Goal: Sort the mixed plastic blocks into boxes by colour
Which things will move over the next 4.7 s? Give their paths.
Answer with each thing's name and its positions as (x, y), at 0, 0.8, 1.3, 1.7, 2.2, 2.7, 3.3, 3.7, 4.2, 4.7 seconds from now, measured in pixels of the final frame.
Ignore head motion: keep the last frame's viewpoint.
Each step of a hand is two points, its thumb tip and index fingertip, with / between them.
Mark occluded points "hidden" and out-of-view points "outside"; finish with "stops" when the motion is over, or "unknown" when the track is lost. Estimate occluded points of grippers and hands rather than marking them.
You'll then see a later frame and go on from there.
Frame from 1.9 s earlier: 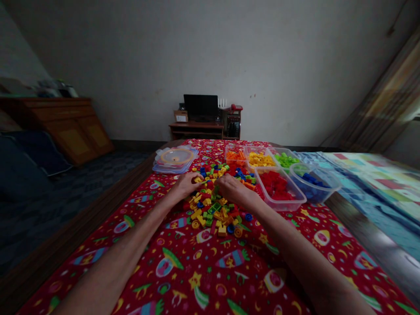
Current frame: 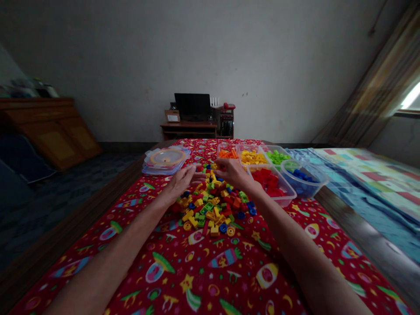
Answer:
left hand: (197, 167)/(202, 165) (189, 174)/(191, 170) (197, 164)/(200, 164) (205, 165)/(208, 169) (207, 174)/(210, 167) (211, 224)/(202, 191) (219, 170)/(220, 163) (217, 177)/(220, 176) (215, 177)/(220, 177) (214, 179)/(221, 178)
right hand: (218, 171)/(216, 171) (217, 165)/(217, 168) (201, 165)/(201, 167) unknown

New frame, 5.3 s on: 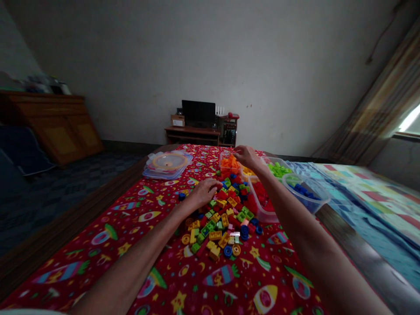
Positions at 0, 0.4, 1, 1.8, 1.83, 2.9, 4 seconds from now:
left hand: (216, 188)/(222, 187) (217, 188)/(223, 187) (212, 191)/(217, 188) (205, 190)/(209, 186) (205, 190)/(209, 187) (210, 191)/(213, 189) (213, 175)/(217, 178)
right hand: (235, 154)/(233, 152) (236, 178)/(233, 180) (234, 191)/(225, 187) (231, 190)/(226, 184) (232, 190)/(226, 185) (232, 193)/(228, 188) (228, 182)/(224, 182)

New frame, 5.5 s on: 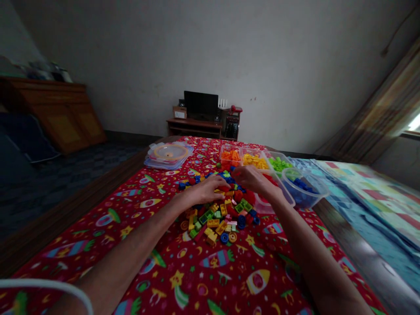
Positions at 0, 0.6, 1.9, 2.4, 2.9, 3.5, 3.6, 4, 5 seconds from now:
left hand: (223, 196)/(229, 189) (215, 187)/(218, 189) (217, 182)/(216, 182) (224, 182)/(226, 182) (231, 204)/(234, 199) (216, 183)/(217, 183) (215, 182)/(216, 183) (209, 180)/(214, 183) (236, 203)/(235, 199)
right hand: (240, 178)/(234, 181) (224, 191)/(220, 190) (273, 172)/(265, 166) (242, 181)/(236, 183) (249, 175)/(244, 177) (241, 188)/(235, 188) (243, 183)/(235, 183) (250, 170)/(243, 169) (252, 171)/(249, 173)

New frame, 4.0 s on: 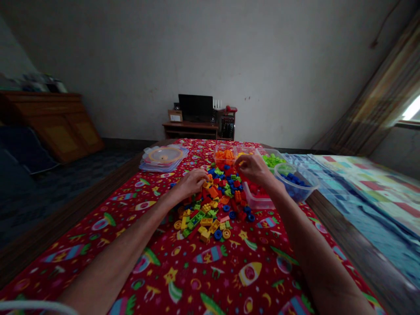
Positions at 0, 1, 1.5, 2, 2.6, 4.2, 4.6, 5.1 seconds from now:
left hand: (203, 180)/(207, 182) (229, 200)/(228, 197) (204, 181)/(207, 183) (201, 190)/(206, 189) (203, 192)/(204, 192) (192, 176)/(194, 176) (208, 184)/(207, 177) (207, 186)/(204, 185)
right hand: (241, 168)/(235, 167) (243, 168)/(241, 171) (220, 195)/(214, 190) (219, 188)/(220, 183) (212, 187)/(213, 185) (249, 164)/(248, 168) (224, 186)/(217, 185) (212, 191)/(212, 189)

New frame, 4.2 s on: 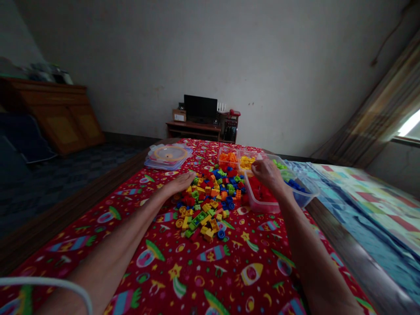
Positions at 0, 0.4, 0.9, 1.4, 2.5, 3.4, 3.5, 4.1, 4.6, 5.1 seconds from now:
flat yellow block: hidden hidden hidden hidden hidden hidden hidden hidden (221, 177) (229, 168)
left hand: (197, 176)/(198, 176) (212, 184)/(210, 178) (210, 186)/(207, 185) (217, 177)/(212, 171) (202, 172)/(204, 172) (204, 179)/(207, 180) (206, 182)/(208, 180) (207, 192)/(210, 187) (219, 181)/(216, 184) (222, 181)/(218, 183)
right hand: (254, 168)/(251, 171) (228, 188)/(221, 187) (216, 191)/(215, 189) (218, 181)/(213, 173) (233, 173)/(228, 173) (214, 196)/(207, 194) (222, 190)/(214, 189) (228, 187)/(218, 183) (221, 178)/(219, 177) (229, 170)/(229, 169)

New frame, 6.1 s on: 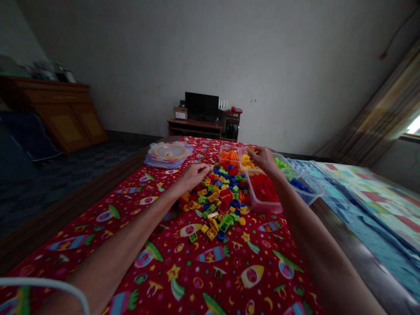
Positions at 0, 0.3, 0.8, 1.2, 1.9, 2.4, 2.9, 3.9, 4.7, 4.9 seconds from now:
small yellow block: hidden hidden hidden (202, 175) (215, 174) hidden hidden hidden hidden hidden
left hand: (212, 169)/(213, 174) (209, 181)/(213, 180) (208, 184)/(211, 180) (212, 177)/(205, 179) (217, 166)/(214, 177) (210, 164)/(212, 173) (249, 251)/(257, 243) (208, 196)/(212, 187) (206, 197)/(209, 189) (205, 193)/(209, 187)
right hand: (248, 152)/(248, 157) (239, 161)/(238, 164) (226, 182)/(222, 183) (226, 179)/(223, 179) (217, 177)/(212, 172) (254, 152)/(253, 146) (248, 163)/(242, 164) (225, 188)/(219, 185) (218, 195)/(219, 196) (217, 193)/(218, 194)

